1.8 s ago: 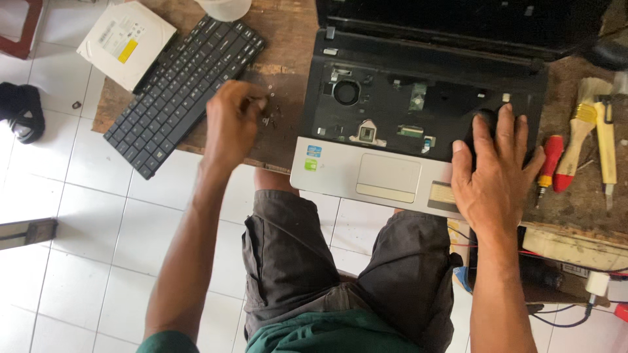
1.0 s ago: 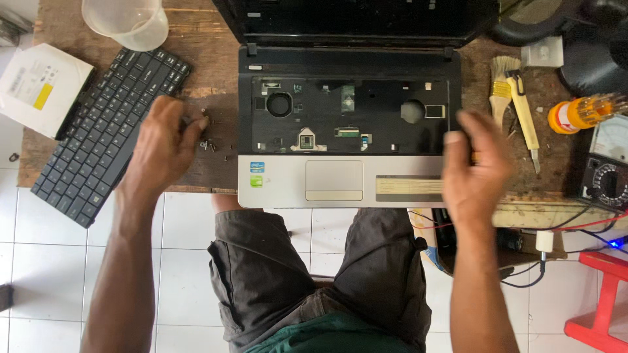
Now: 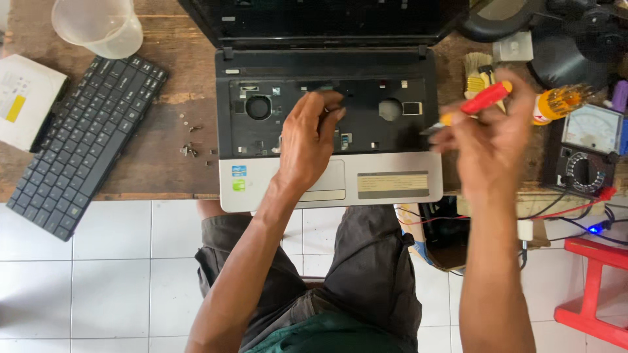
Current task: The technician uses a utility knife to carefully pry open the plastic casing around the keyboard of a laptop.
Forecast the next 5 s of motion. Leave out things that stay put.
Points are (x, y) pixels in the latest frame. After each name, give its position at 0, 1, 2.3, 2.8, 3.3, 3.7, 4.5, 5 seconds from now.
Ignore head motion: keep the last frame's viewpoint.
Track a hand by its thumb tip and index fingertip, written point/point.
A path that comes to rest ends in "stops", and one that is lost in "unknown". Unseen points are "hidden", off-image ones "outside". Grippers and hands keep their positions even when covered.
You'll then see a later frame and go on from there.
red and yellow screwdriver: (473, 105) (384, 103) (363, 70) (359, 68) (356, 66) (358, 60) (346, 79) (353, 69)
left hand: (339, 112)/(338, 103) (340, 115)/(343, 99) (356, 116)/(340, 103) stops
right hand: (452, 114)/(497, 80) (375, 110)/(392, 88) (356, 78)/(363, 59) (355, 76)/(358, 56) (354, 76)/(356, 55) (334, 67)/(370, 64) (335, 65)/(354, 52) (342, 75)/(348, 50)

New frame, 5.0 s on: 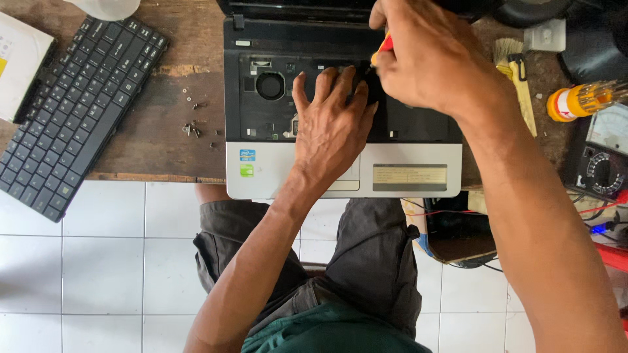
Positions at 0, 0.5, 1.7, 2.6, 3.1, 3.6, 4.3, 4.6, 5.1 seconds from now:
red and yellow screwdriver: (384, 49) (388, 45) (390, 47) (389, 45) (387, 49) (389, 51) (386, 47) (384, 51) (411, 53)
left hand: (374, 103)/(360, 88) (372, 104)/(361, 88) (377, 108)/(364, 91) (375, 107)/(364, 92) (377, 108)/(364, 90) (376, 107)/(363, 92) (373, 111)/(364, 90) (368, 125)/(362, 102) (313, 156)/(310, 130)
right hand: (368, 55)/(377, 26) (371, 41)/(381, 29) (366, 54)/(380, 29) (364, 44)/(383, 25) (368, 55)/(378, 29) (386, 62)/(392, 48) (383, 59)/(383, 48) (385, 59)/(384, 48) (400, 61)/(405, 54)

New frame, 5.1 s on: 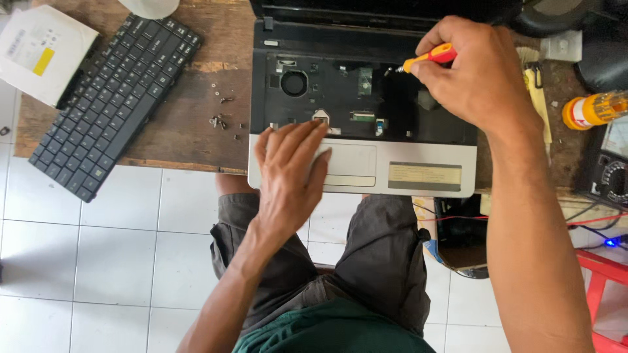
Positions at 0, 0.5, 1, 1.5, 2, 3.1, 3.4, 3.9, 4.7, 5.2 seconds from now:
red and yellow screwdriver: (430, 58) (416, 56) (410, 57) (428, 35) (438, 117) (391, 161) (392, 168) (397, 171) (398, 172) (405, 144)
small metal screw: hidden hidden hidden hidden hidden (340, 150) (346, 158) (347, 160) (349, 162) (357, 127)
left hand: (332, 151)/(330, 126) (367, 116)/(366, 93) (384, 79)/(383, 75) (373, 68)/(383, 63) (212, 128)/(215, 113) (337, 147)/(329, 135) (343, 157)/(341, 144) (342, 158)/(340, 145) (345, 160)/(345, 151) (342, 140)/(321, 109)
right hand: (419, 65)/(424, 59) (408, 63)/(413, 55) (403, 64)/(403, 53) (406, 45)/(417, 32) (446, 119)/(449, 117) (387, 165)/(394, 151) (386, 172)/(392, 160) (389, 174)/(395, 165) (388, 175)/(394, 166) (405, 147)/(407, 139)

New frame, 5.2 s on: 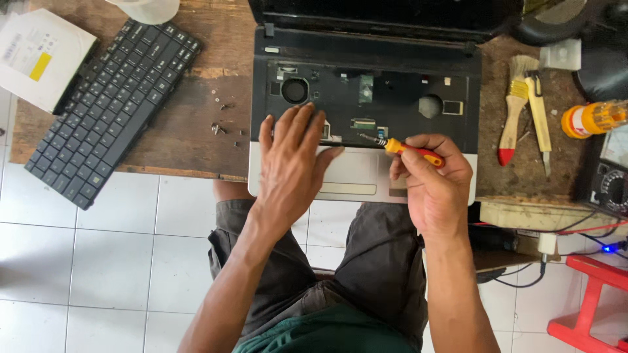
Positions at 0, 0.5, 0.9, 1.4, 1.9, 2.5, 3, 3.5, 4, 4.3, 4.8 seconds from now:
red and yellow screwdriver: (407, 151) (396, 109) (365, 100) (332, 92) (326, 92) (320, 93) (330, 88) (339, 82) (349, 76) (399, 120) (406, 132)
small metal screw: (359, 134) (344, 93) (323, 98) hidden hidden hidden hidden hidden hidden hidden hidden
left hand: (344, 147)/(323, 116) (343, 147)/(325, 117) (340, 146)/(326, 115) (339, 148)/(323, 115) (337, 148)/(323, 116) (336, 148)/(324, 114) (337, 148)/(323, 114) (336, 151)/(322, 119) (335, 152)/(324, 122) (302, 166)/(303, 148) (219, 145)/(215, 132)
right hand: (407, 154)/(409, 146) (386, 113)/(390, 106) (358, 102)/(356, 90) (333, 94)/(323, 88) (319, 92)/(317, 75) (308, 94)/(311, 74) (303, 95)/(319, 66) (318, 94)/(333, 91) (342, 86)/(346, 83) (390, 124)/(396, 109) (399, 135)/(406, 122)

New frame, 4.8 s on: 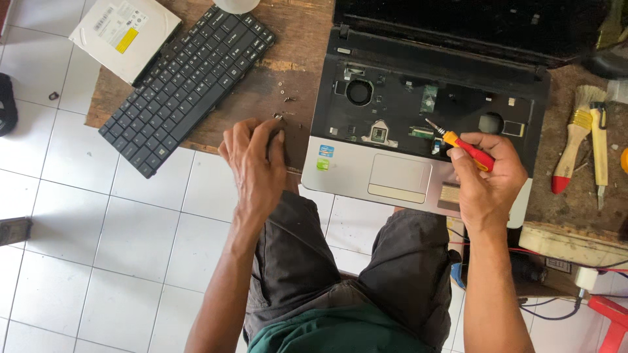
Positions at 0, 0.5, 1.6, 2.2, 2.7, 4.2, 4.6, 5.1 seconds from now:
red and yellow screwdriver: (464, 148) (463, 149) (429, 217) (438, 215) (455, 216) (482, 169) stops
small metal screw: hidden hidden (385, 196) (397, 193) (411, 199) (441, 148) (439, 150) (437, 152)
left hand: (280, 136)/(279, 123) (300, 130)/(292, 128) (389, 197)/(377, 199) (397, 195)/(392, 196) (412, 202)/(404, 202) (399, 148)/(380, 99) (386, 170)/(367, 122) (345, 127)/(329, 94)
right hand: (457, 150)/(466, 138) (457, 146)/(469, 135) (429, 225)/(431, 214) (436, 225)/(438, 216) (450, 226)/(454, 217) (485, 175)/(495, 162) (483, 177)/(493, 163) (478, 178)/(493, 161)

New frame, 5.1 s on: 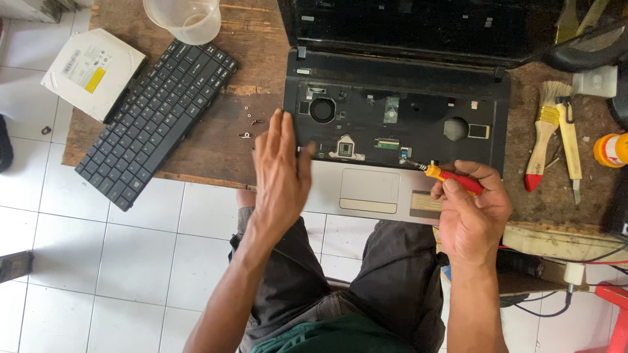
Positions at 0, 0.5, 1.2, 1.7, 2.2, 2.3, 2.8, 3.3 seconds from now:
red and yellow screwdriver: (448, 177) (448, 176) (448, 178) (449, 179) (436, 167) (403, 159) (249, 139) (240, 142)
small metal screw: (405, 161) (405, 160) (407, 161) (407, 162) (325, 135) (308, 129) (214, 97) (218, 91)
left hand: (310, 145)/(292, 115) (289, 110)/(286, 95) (298, 74)/(294, 52) (343, 92)/(349, 68) (334, 127)/(339, 100) (344, 154)/(345, 125) (234, 115)/(240, 115) (229, 105)/(220, 100)
right hand: (446, 184)/(459, 166) (446, 184)/(459, 166) (450, 183)/(457, 167) (450, 183)/(461, 166) (436, 170)/(444, 158) (404, 163)/(411, 152) (323, 127)/(325, 104) (416, 132)/(430, 105)

